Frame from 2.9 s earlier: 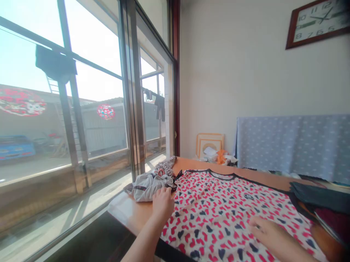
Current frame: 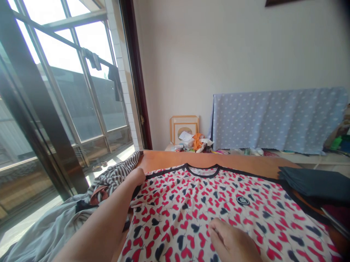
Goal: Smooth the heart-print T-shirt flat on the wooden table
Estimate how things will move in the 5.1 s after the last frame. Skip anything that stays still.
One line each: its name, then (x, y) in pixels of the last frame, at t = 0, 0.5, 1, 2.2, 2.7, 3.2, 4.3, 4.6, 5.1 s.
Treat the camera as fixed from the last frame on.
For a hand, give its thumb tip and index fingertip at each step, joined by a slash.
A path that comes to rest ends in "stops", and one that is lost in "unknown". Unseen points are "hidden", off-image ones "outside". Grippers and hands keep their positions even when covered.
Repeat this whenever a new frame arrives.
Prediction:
heart-print T-shirt: hidden (210, 215) (211, 218) (209, 215) (208, 213) (205, 211) (200, 207) (195, 206) (200, 221)

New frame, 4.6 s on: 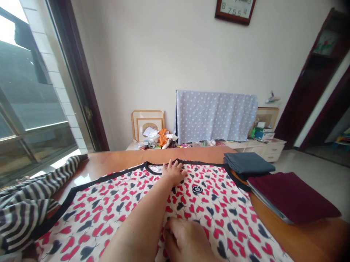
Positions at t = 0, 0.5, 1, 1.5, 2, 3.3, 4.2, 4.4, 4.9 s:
heart-print T-shirt: (156, 210) (158, 228) (158, 228) (158, 228) (158, 228) (158, 228) (152, 260) (152, 261) (149, 258)
left hand: (188, 171)/(183, 165) (171, 183)/(168, 180) outside outside outside outside unknown
right hand: (171, 235)/(170, 242) (170, 233)/(170, 241) (171, 237)/(171, 247) (210, 189)/(208, 192) unknown

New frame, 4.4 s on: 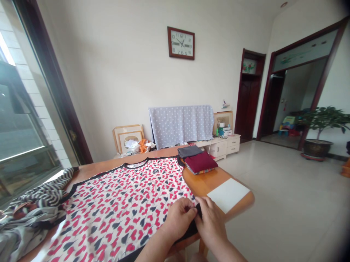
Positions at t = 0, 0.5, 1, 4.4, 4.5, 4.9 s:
left hand: (195, 211)/(194, 214) (192, 221)/(193, 221) (193, 226)/(196, 226) unknown
right hand: (201, 214)/(195, 201) (210, 220)/(204, 212) (197, 205)/(193, 199) (189, 209)/(192, 216) (194, 203)/(196, 210) (200, 210)/(204, 214)

